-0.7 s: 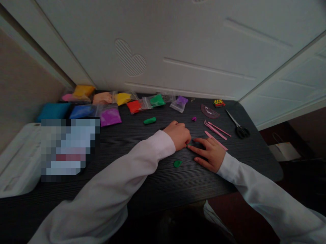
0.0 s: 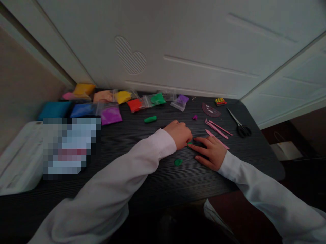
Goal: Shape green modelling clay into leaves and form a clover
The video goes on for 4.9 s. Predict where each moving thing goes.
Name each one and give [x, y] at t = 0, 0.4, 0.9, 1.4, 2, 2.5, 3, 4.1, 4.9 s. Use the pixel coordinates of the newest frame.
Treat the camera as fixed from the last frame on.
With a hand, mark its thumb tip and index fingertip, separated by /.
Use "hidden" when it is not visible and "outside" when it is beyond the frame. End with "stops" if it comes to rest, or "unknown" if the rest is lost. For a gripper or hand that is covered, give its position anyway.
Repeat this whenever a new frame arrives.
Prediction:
flat green clay leaf: [190, 144] [189, 145] [190, 145] [190, 139] [190, 155] [190, 158] stops
left hand: [188, 143]/[187, 144] [188, 143]/[188, 144] [189, 142]/[187, 144] [188, 137]/[186, 139] [186, 158]/[185, 156] [178, 160]/[179, 155] [174, 161]/[176, 157] [180, 165]/[182, 158] [181, 165]/[182, 158]
right hand: [198, 159]/[189, 146] [200, 157]/[192, 145] [199, 155]/[194, 142] [202, 138]/[199, 131] [193, 161]/[190, 147] [192, 163]/[188, 155] [190, 164]/[186, 155] stops

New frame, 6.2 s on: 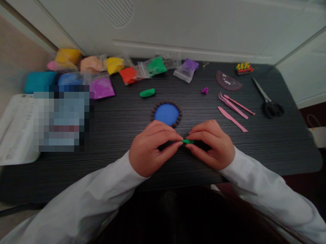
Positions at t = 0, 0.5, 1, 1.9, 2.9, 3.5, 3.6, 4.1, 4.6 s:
flat green clay leaf: [186, 141] [185, 141] [186, 142] [186, 141] [184, 140] [183, 137] [183, 136] [181, 134] [181, 134]
left hand: [180, 145]/[184, 140] [179, 145]/[183, 137] [180, 145]/[186, 140] [178, 143]/[183, 139] [178, 143]/[180, 139] [178, 140]/[179, 137] stops
right hand: [191, 148]/[188, 141] [190, 149]/[187, 141] [190, 148]/[187, 141] [190, 148]/[187, 141] [190, 148]/[187, 137] [187, 146]/[185, 137] stops

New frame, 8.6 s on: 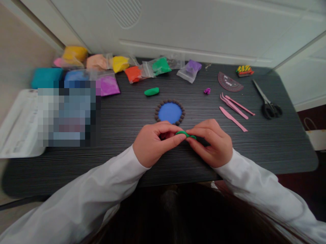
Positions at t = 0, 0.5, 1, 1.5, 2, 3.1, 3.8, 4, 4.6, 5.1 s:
left hand: [184, 137]/[184, 135] [185, 138]/[185, 136] [184, 137]/[184, 135] [183, 135]/[183, 134] [180, 132]/[181, 134] [179, 132]/[181, 133] [180, 133]/[180, 134] [180, 133]/[180, 134] stops

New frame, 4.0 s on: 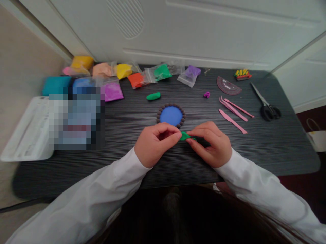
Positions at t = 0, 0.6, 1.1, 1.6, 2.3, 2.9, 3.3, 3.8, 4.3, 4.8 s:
left hand: [181, 135]/[181, 136] [183, 136]/[182, 135] [183, 137]/[181, 136] [183, 138]/[182, 135] [184, 139]/[184, 138] [185, 140]/[186, 138] [185, 142]/[185, 136] stops

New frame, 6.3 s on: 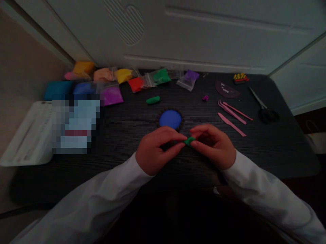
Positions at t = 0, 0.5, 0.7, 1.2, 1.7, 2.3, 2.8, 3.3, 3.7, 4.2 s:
right hand: [192, 145]/[191, 132] [190, 148]/[191, 132] [191, 148]/[190, 133] [191, 148]/[190, 136] [191, 148]/[190, 137] [191, 146]/[190, 138] [192, 144]/[191, 137] [195, 138]/[192, 132] [193, 141]/[191, 140] [191, 147]/[188, 145]

